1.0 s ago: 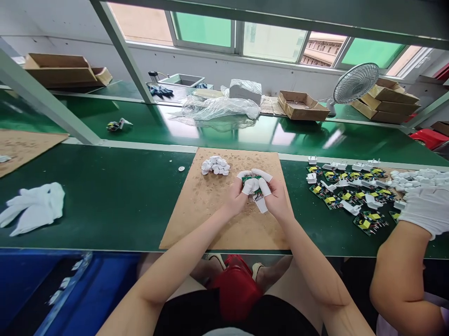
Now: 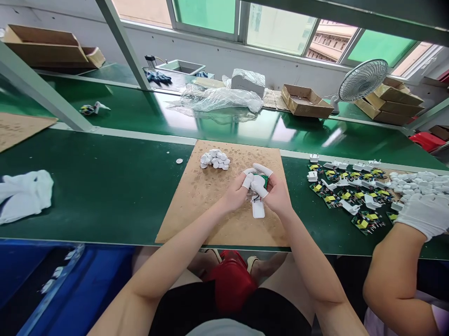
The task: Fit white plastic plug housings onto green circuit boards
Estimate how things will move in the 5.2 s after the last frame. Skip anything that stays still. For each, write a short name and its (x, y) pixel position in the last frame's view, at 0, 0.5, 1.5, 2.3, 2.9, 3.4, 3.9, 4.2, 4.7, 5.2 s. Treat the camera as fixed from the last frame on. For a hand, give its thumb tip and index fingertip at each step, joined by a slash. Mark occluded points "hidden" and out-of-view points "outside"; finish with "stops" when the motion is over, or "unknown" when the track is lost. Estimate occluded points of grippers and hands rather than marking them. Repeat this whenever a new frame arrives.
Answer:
left hand: (255, 174)/(259, 173) (254, 174)/(257, 172) (258, 179)/(264, 177) (258, 179)/(262, 176) (260, 177)/(258, 177) (265, 186)/(265, 175) (261, 179)/(267, 176) (259, 178)/(264, 173) (264, 187)/(268, 173) (258, 180)/(266, 177)
right hand: (248, 184)/(251, 164) (255, 184)/(251, 165) (261, 176)/(253, 167) (258, 179)/(252, 170) (252, 187)/(248, 171) (262, 177)/(255, 176) (255, 182)/(254, 176) (261, 183)/(254, 173) (263, 183)/(259, 175) (261, 180)/(257, 179)

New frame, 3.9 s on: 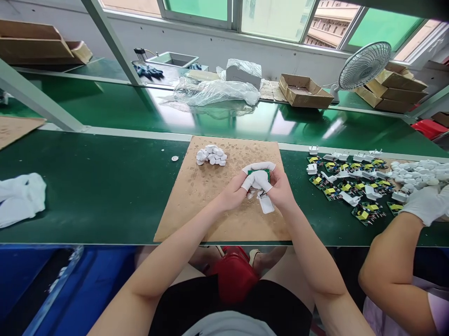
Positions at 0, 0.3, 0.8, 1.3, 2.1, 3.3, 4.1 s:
green circuit board with white plug housing: (260, 179) (260, 179) (262, 178) (261, 180) (259, 178) (259, 180) (252, 173)
left hand: (259, 174)/(265, 170) (257, 173)/(262, 168) (261, 182)/(266, 167) (255, 175)/(264, 171) (254, 172)/(261, 169) (258, 174)/(262, 170) (247, 157)/(258, 171)

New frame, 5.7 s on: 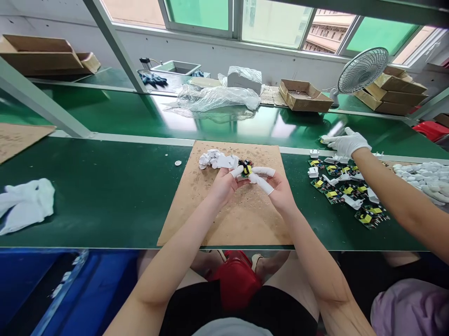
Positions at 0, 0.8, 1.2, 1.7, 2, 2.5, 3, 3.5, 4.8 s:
green circuit board with white plug housing: (242, 168) (248, 169) (254, 181) (248, 172) (249, 175) (251, 184) (254, 180) (260, 186) (256, 184)
left hand: (246, 166)/(238, 162) (255, 178)/(249, 159) (260, 184)/(250, 167) (251, 171)/(248, 167) (251, 174)/(249, 170) (250, 178)/(249, 172) (251, 181)/(252, 174) (254, 181)/(256, 173) (253, 179)/(264, 167)
right hand: (253, 178)/(252, 172) (259, 177)/(261, 174) (259, 178)/(258, 177) (256, 186)/(256, 168) (255, 188)/(260, 167) (250, 195)/(251, 177) (257, 193)/(253, 182) (251, 196)/(255, 176) (255, 195)/(250, 187)

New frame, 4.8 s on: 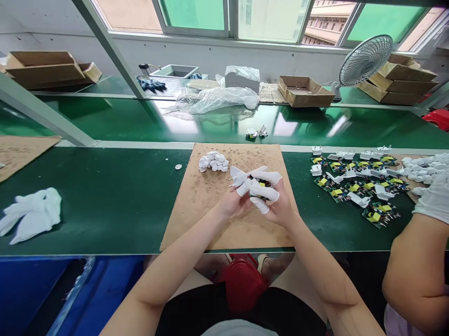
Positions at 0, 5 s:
green circuit board with white plug housing: (255, 186) (195, 132)

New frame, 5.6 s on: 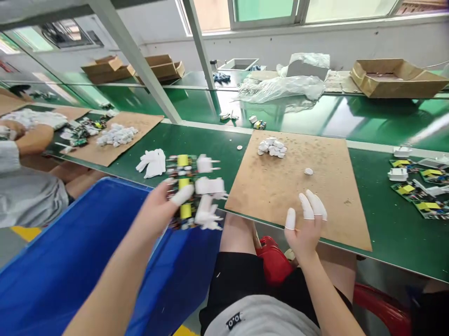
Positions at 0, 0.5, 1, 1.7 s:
bunch of circuit boards with white plugs: (192, 191) (269, 189) (277, 195) (272, 194)
left hand: (201, 190)/(193, 181) (263, 181)/(259, 179) (278, 183)/(268, 180) (266, 199)/(260, 192)
right hand: (292, 209)/(302, 194) (300, 213)/(315, 199) (299, 212)/(312, 199) (298, 212)/(304, 200)

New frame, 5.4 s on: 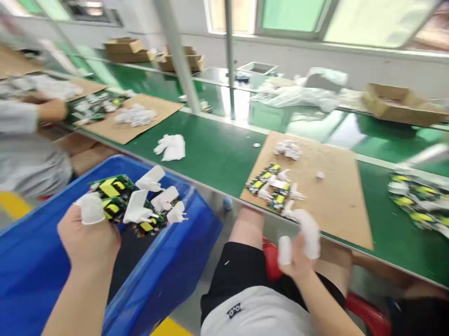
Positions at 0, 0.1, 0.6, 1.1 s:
bunch of circuit boards with white plugs: (135, 203) (234, 202) (333, 210) (334, 209)
left hand: (110, 191)/(115, 191) (223, 175)/(222, 180) (344, 191)/(333, 194) (329, 183)/(323, 191)
right hand: (284, 235)/(297, 215) (314, 268)/(340, 253) (416, 293)/outside (352, 246)/(369, 232)

